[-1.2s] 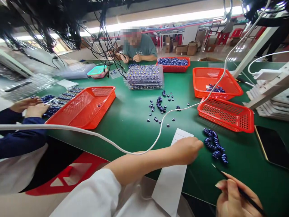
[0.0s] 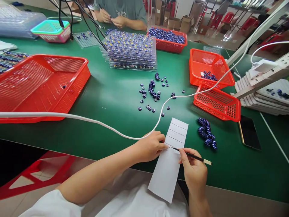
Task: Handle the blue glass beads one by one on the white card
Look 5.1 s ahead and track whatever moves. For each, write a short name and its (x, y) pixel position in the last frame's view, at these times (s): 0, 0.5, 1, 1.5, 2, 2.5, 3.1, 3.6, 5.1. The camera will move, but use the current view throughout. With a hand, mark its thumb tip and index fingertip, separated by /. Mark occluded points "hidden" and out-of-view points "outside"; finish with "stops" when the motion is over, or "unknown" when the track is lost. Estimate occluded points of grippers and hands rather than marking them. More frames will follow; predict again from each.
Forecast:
black tweezers with cream end: (192, 156) (191, 156) (191, 155) (195, 158) (214, 166) (212, 164) (219, 165) (214, 165) (211, 168)
left hand: (164, 147)/(168, 149) (162, 147)/(166, 150) (162, 147)/(168, 149) (162, 147)/(168, 149) (181, 151)/(184, 150) (187, 153)/(191, 150) (187, 152)/(189, 148) stops
right hand: (181, 151)/(182, 151) (181, 151)/(182, 151) (181, 150)/(181, 151) (185, 153)/(185, 153) (209, 163)/(210, 163) (206, 160)/(206, 159) (210, 159)/(210, 159) (203, 157)/(203, 156) (200, 162)/(201, 159)

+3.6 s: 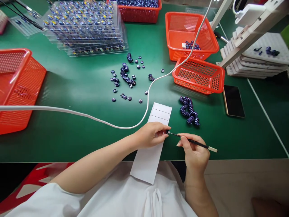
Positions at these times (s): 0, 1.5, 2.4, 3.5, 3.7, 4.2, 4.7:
black tweezers with cream end: (193, 142) (190, 146) (189, 144) (201, 146) (218, 152) (217, 150) (214, 149)
left hand: (167, 135)/(171, 130) (166, 135)/(170, 131) (165, 135)/(170, 131) (162, 131)/(170, 126) (181, 132)/(185, 126) (177, 126)/(181, 125) (176, 126)/(180, 127)
right hand: (183, 136)/(183, 136) (180, 141)/(180, 139) (180, 139)/(179, 137) (194, 140)/(195, 139) (213, 145)/(213, 145) (215, 144)/(212, 144) (209, 143)/(207, 143)

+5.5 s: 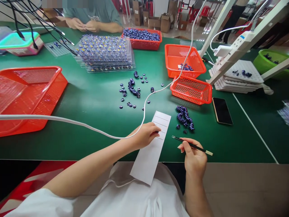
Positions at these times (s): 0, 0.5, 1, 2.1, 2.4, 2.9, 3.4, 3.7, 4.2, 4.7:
black tweezers with cream end: (192, 145) (183, 144) (183, 144) (191, 144) (190, 144) (188, 144) (188, 144) (187, 144) (188, 145) (185, 144)
blue glass bead: (157, 132) hidden hidden hidden (165, 134) stops
left hand: (158, 133)/(162, 131) (152, 143)/(162, 139) (153, 143)/(162, 139) (166, 135)/(164, 133) (167, 136)/(167, 134) (167, 140)/(165, 134) (168, 136)/(169, 133) (168, 136)/(169, 133) (166, 139)/(168, 133) (165, 139)/(168, 134)
right hand: (184, 141)/(185, 139) (174, 141)/(174, 141) (174, 141)/(175, 141) (184, 139)/(185, 139) (183, 139)/(184, 139) (178, 140)/(179, 140) (179, 140)/(182, 141) (178, 140)/(180, 140) (178, 140)/(180, 140) (176, 140)/(178, 141)

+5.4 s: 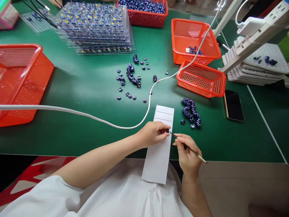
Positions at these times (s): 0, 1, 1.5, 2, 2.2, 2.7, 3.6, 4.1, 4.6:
black tweezers with cream end: (188, 148) (183, 149) (181, 151) (178, 159) (186, 159) (183, 152) (189, 148) (191, 148) (204, 153)
left hand: (168, 134)/(171, 130) (165, 131)/(171, 128) (164, 132)/(169, 129) (164, 132)/(169, 130) (163, 130)/(169, 128) (165, 129)/(170, 127) (165, 136)/(170, 133) (163, 137)/(169, 135) (152, 115)/(153, 105)
right hand: (178, 142)/(177, 140) (176, 144)/(172, 142) (174, 146)/(171, 144) (174, 152)/(169, 148) (175, 150)/(174, 149) (174, 145)/(174, 142) (178, 143)/(179, 138) (181, 143)/(181, 139) (194, 146)/(196, 145)

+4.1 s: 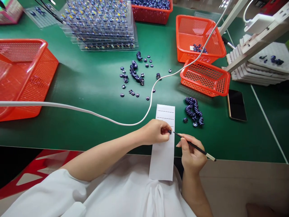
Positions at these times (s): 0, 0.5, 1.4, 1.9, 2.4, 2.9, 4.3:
black tweezers with cream end: (194, 146) (206, 151) (214, 151) (209, 144) (199, 143) (194, 138) (203, 143)
blue glass bead: (185, 120) (185, 120) hidden hidden hidden hidden (165, 127)
left hand: (166, 135)/(171, 133) (154, 113)/(156, 103) (187, 123)/(188, 123) (177, 126)/(179, 127) (169, 127)/(174, 127) (163, 138)/(169, 134) (166, 130)/(169, 127)
right hand: (183, 140)/(184, 137) (197, 144)/(198, 143) (205, 142)/(206, 141) (200, 137)/(202, 138) (190, 138)/(191, 137) (184, 134)/(185, 135) (195, 137)/(196, 138)

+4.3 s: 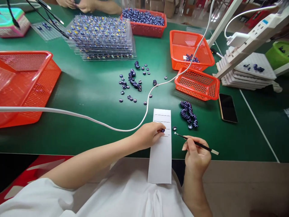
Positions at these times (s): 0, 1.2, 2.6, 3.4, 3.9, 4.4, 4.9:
black tweezers with cream end: (197, 143) (191, 143) (193, 146) (188, 143) (191, 145) (206, 150) (203, 149)
blue glass bead: (162, 130) (169, 131) (168, 131) (167, 131) (167, 129) hidden hidden
left hand: (162, 133)/(166, 130) (169, 134)/(173, 127) (167, 133)/(173, 126) (167, 133)/(172, 126) (165, 130)/(171, 122) (169, 128)/(171, 122) (174, 129)/(173, 130)
right hand: (190, 138)/(191, 140) (182, 138)/(182, 137) (180, 141)/(180, 138) (179, 139)/(178, 137) (181, 139)/(181, 136) (199, 142)/(199, 142) (196, 142)/(196, 140)

